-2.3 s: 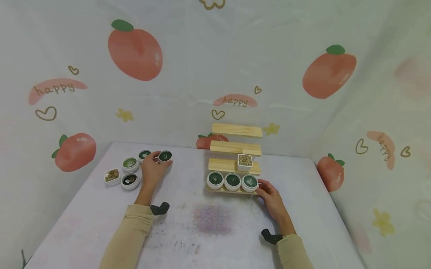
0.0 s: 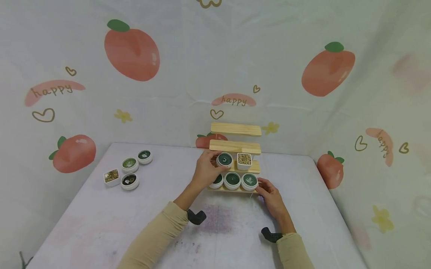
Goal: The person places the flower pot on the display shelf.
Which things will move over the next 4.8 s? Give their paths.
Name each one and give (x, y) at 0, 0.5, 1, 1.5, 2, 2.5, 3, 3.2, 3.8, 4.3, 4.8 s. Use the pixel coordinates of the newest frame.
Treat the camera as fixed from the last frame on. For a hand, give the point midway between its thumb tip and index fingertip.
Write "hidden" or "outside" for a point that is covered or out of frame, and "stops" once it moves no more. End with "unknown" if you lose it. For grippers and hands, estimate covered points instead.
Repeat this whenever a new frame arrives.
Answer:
round white pot with black top: (129, 181) (129, 181) (129, 181) (129, 181) (129, 181) (129, 181) (128, 181) (129, 181) (130, 175) (147, 156) (176, 138)
left hand: (224, 161) (224, 160) (205, 157) (171, 159) (142, 167) (126, 179) (125, 183) (125, 183) (126, 176) (143, 158) (172, 140)

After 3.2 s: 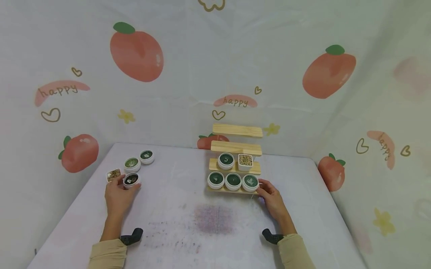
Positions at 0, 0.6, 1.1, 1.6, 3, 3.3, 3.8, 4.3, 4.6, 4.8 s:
round white pot with black top: (131, 180) (133, 174) (149, 156) (178, 138) (243, 141) (245, 142) stops
left hand: (127, 182) (129, 176) (145, 157) (174, 140) (240, 141) (243, 142) (243, 143) (238, 141) (228, 140) (221, 141)

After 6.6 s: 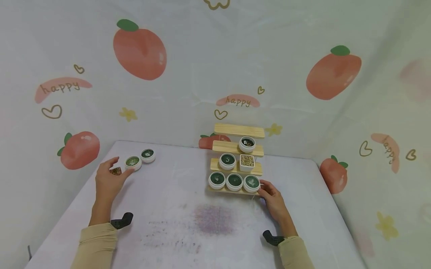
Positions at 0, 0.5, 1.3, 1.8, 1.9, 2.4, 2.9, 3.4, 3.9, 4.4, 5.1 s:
square white pot with pebbles: (116, 173) (116, 173) (113, 175) (120, 163) (123, 161) (144, 144) (178, 132) (207, 131) (223, 137) (227, 141) (229, 141)
left hand: (121, 164) (112, 169) (109, 174) (117, 162) (120, 159) (141, 144) (175, 133) (202, 131) (219, 136) (223, 138) (225, 140)

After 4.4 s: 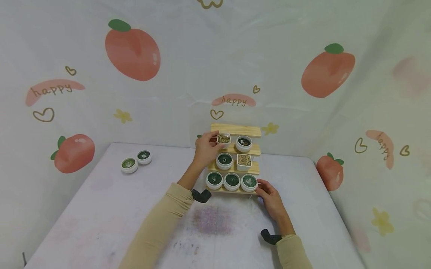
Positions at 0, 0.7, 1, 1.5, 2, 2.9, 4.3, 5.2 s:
round white pot with light green top: (129, 165) (129, 165) (129, 165) (129, 165) (129, 165) (129, 165) (129, 164) (125, 156)
left hand: (220, 138) (221, 140) (217, 140) (194, 144) (170, 150) (131, 155) (124, 166) (121, 156)

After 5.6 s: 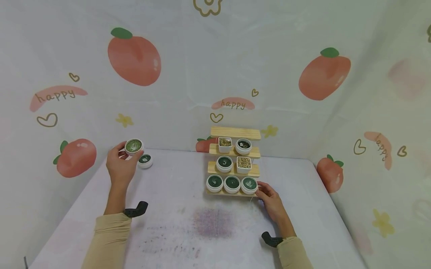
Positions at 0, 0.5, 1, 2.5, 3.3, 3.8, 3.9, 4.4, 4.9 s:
round white pot with light green top: (134, 146) (155, 135) (182, 128) (233, 120) (241, 126) stops
left hand: (130, 147) (152, 134) (180, 128) (231, 119) (238, 125) (238, 125) (238, 125) (238, 124) (234, 121)

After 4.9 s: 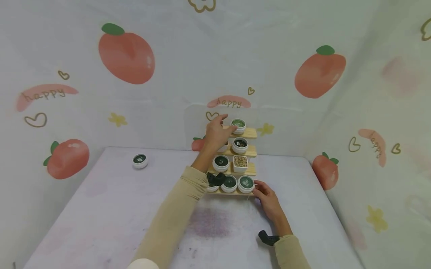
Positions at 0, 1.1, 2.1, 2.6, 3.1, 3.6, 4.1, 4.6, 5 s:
round white pot with dark green top: (140, 161) (140, 161) (140, 161) (140, 161) (140, 161) (138, 160) (139, 160) (142, 152) (150, 139)
left hand: (230, 120) (193, 132) (154, 148) (142, 153) (137, 157) (135, 159) (134, 160) (138, 151) (146, 139)

